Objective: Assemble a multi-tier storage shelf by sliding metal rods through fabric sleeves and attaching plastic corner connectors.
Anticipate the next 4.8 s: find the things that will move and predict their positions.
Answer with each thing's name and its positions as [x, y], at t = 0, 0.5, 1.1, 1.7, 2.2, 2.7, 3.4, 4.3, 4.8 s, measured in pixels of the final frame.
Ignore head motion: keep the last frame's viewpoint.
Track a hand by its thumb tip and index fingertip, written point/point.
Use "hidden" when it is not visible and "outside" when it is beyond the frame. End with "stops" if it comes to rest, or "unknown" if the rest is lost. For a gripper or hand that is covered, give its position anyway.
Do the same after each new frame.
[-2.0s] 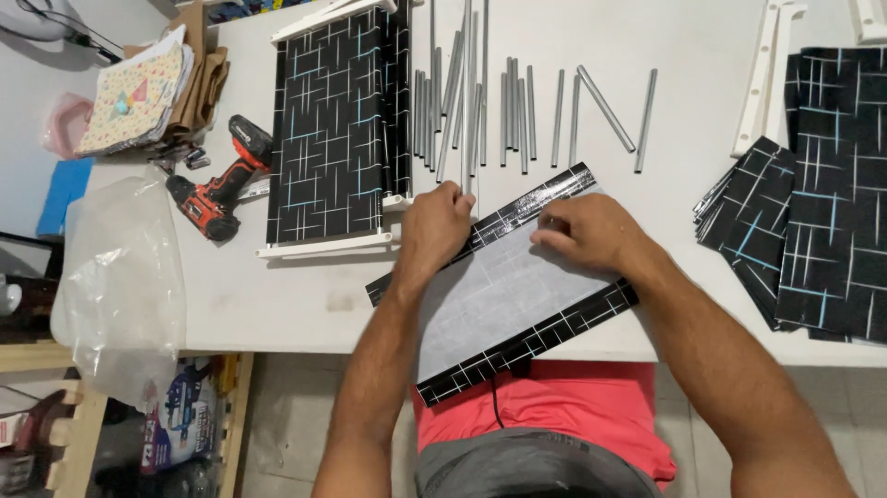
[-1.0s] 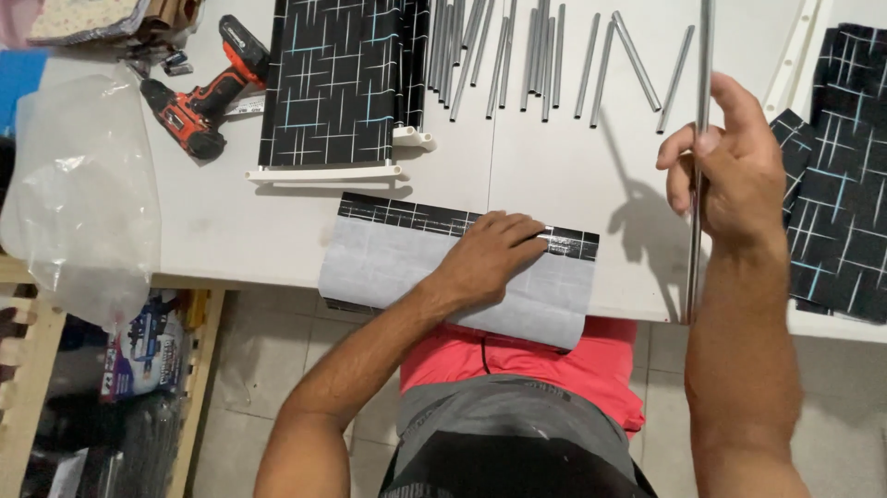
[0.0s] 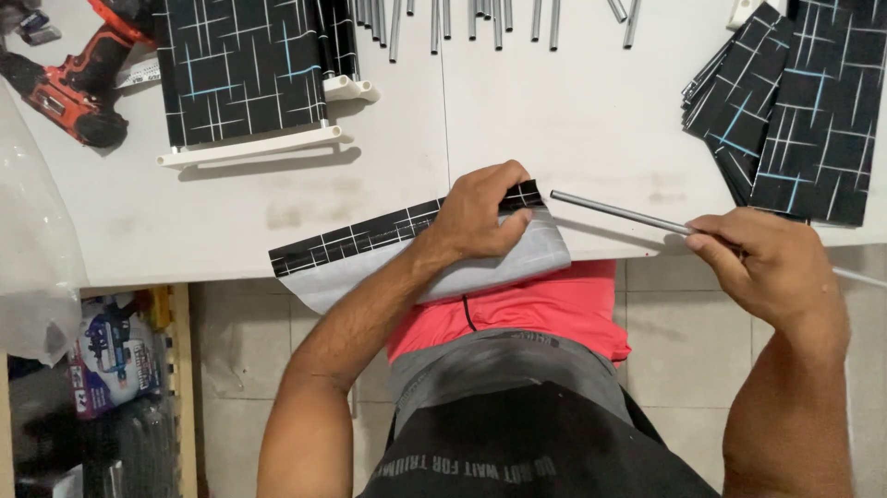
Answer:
black patterned fabric sleeve panel: [420, 252] [413, 256] [410, 256] [409, 256] [407, 256] [407, 256] [414, 249] [417, 258] [362, 243]
long metal rod: [721, 238] [704, 237] [691, 223] [688, 216] [683, 206] [681, 198] [706, 198] [705, 192] [672, 169]
left hand: [523, 216]/[523, 197] [534, 244]/[520, 219] [533, 248]/[515, 227] [533, 251]/[512, 230] [532, 253]/[507, 233] [529, 248]/[513, 233] [541, 208]/[533, 194] [540, 206]/[510, 209] [516, 190]/[489, 185]
right hand: [692, 241]/[692, 230] [672, 246]/[674, 231] [668, 235]/[668, 223] [663, 229]/[661, 212] [661, 224]/[659, 206] [668, 206]/[669, 195] [696, 200]/[717, 193] [686, 190]/[708, 191] [663, 188]/[677, 163]

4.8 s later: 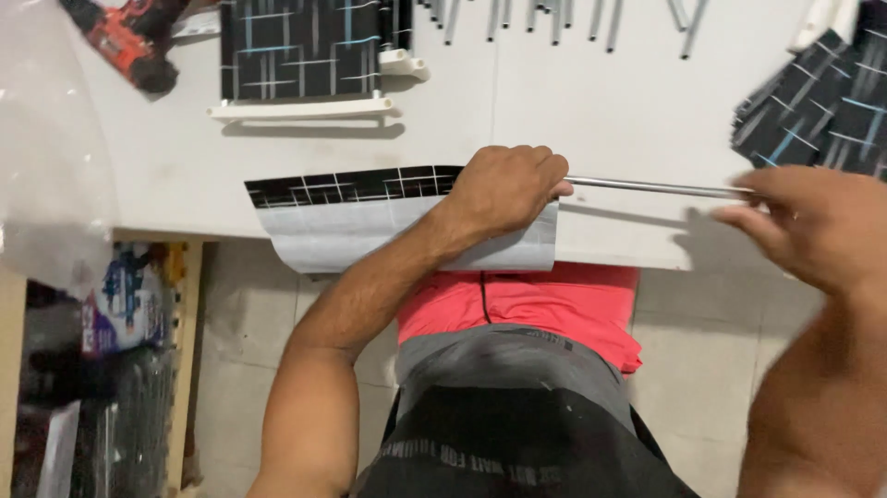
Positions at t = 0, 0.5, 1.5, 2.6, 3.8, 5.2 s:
black patterned fabric sleeve panel: [405, 219] [406, 219] [418, 189] [418, 189] [424, 158] [426, 157]
long metal rod: [735, 194] [626, 193] [447, 109] stops
long metal rod: hidden hidden outside [856, 224] [666, 302] [651, 304]
left hand: [571, 189]/[543, 181] [572, 182]/[560, 189] [472, 29]/outside [512, 305]/[535, 300] [508, 249]/[540, 197] [511, 248]/[541, 196]
right hand: [719, 211]/[736, 189] [717, 188]/[698, 172] [587, 169]/[610, 119] [826, 264]/[751, 214] [666, 305]/[663, 298] [654, 306]/[650, 301]

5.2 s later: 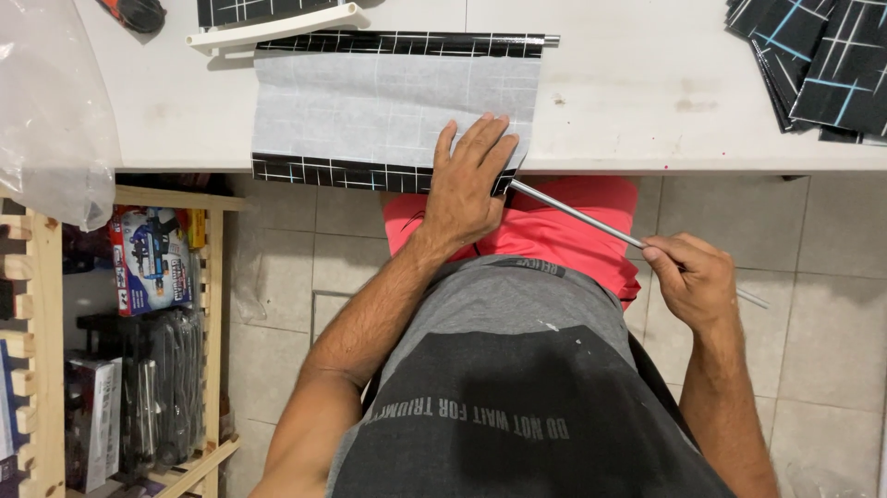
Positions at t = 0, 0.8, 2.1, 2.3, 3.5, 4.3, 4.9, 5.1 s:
black patterned fabric sleeve panel: [395, 112] [394, 112] [386, 117] [385, 118] [385, 114] [401, 116] [393, 127] [407, 129]
long metal rod: [643, 246] [652, 247] [692, 231] [690, 224] [686, 218] [688, 241] [659, 200] [593, 195]
left hand: [488, 198]/[512, 139] [487, 199]/[511, 140] [516, 187]/[502, 186] [519, 203]/[504, 189] [503, 215]/[492, 198] [534, 227]/[512, 212] [470, 186]/[478, 200] [508, 196]/[510, 204]
right hand: [646, 247]/[641, 243] [652, 249]/[648, 246] [687, 226]/[698, 231] [687, 220]/[702, 227] [686, 222]/[691, 219] [661, 245]/[675, 245] [752, 221]/[759, 197] [736, 197]/[742, 173]

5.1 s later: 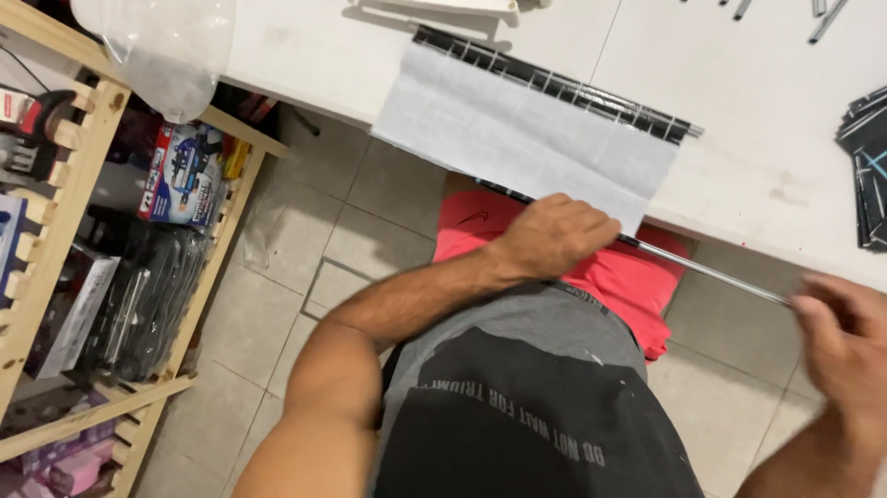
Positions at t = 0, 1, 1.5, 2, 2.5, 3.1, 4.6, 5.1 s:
black patterned fabric sleeve panel: [527, 138] [562, 124] [568, 131] [579, 129] [586, 152] [611, 129] [613, 122] [616, 122]
long metal rod: [665, 255] [527, 175] [526, 186] [538, 180] [542, 207] [603, 36] [636, 45] [634, 47]
left hand: [599, 229]/[599, 237] [667, 227]/[660, 226] [646, 232]/[657, 201] [660, 222]/[664, 203] [574, 206]/[588, 216] [642, 44]/[638, 46] [782, 25]/[732, 41] [778, 31]/[734, 47]
right hand: [797, 299]/[809, 279] [686, 239]/[719, 188] [779, 203]/[830, 171] outside outside outside outside/[873, 30] outside

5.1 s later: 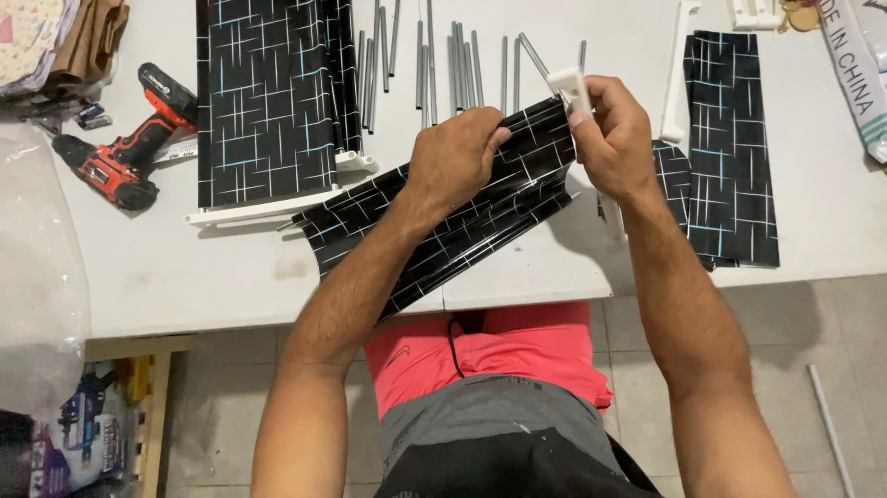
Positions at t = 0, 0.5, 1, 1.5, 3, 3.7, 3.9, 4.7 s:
black patterned fabric sleeve panel: [443, 214] [482, 210] [456, 212] [456, 213] [459, 213] [465, 215] stops
long metal rod: [423, 163] [473, 153] [457, 160] [463, 158] [461, 157] [471, 162] [472, 169] [473, 174]
white plastic connector bar: [592, 145] [639, 157] [639, 158] [640, 164] [636, 180] [645, 179] stops
left hand: [508, 128]/[488, 143] [378, 196]/[372, 190] [271, 196]/[293, 209] [305, 211]/[304, 209] [299, 217]/[305, 215] [310, 231]/[316, 230] [308, 244]/[315, 249] [308, 243]/[313, 256]
right hand: [578, 109]/[568, 92] [610, 113]/[623, 108] [610, 118]/[622, 115] [607, 121]/[614, 116] [641, 115]/[626, 74] [624, 109]/[629, 78] [629, 108]/[633, 77] [634, 114]/[637, 82]

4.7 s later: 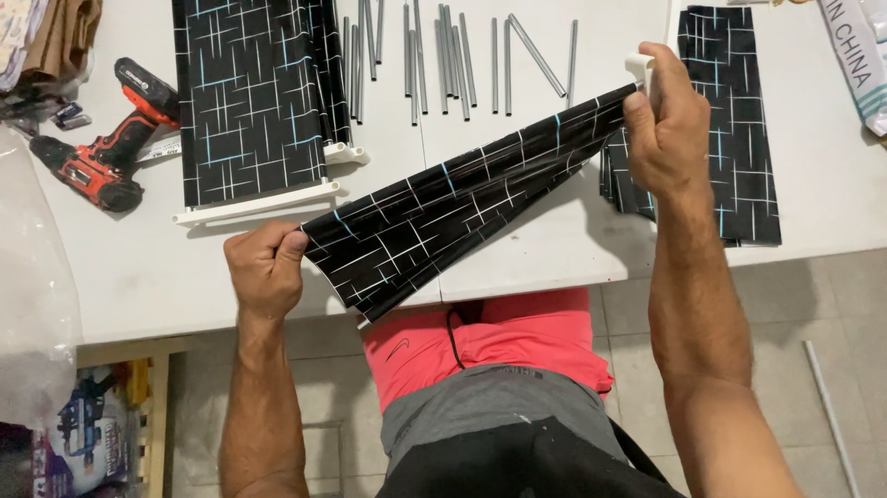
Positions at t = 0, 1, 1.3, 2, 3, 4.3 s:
black patterned fabric sleeve panel: [464, 203] [452, 198] [411, 183] [444, 169] [444, 169] [436, 178]
long metal rod: [468, 155] [460, 144] [404, 127] [436, 124] stops
white plastic connector bar: [649, 149] [635, 150] [565, 188] [589, 223] [584, 200] [576, 189]
left hand: [302, 231]/[307, 245] [298, 223]/[305, 244] [253, 148]/[264, 158] [376, 203]/[396, 177] [545, 259]/[557, 231] [580, 258]/[565, 256]
right hand: [634, 85]/[636, 51] [608, 99]/[618, 48] [550, 162]/[591, 78] [581, 201]/[612, 152] [583, 181]/[610, 133] [601, 201]/[616, 211]

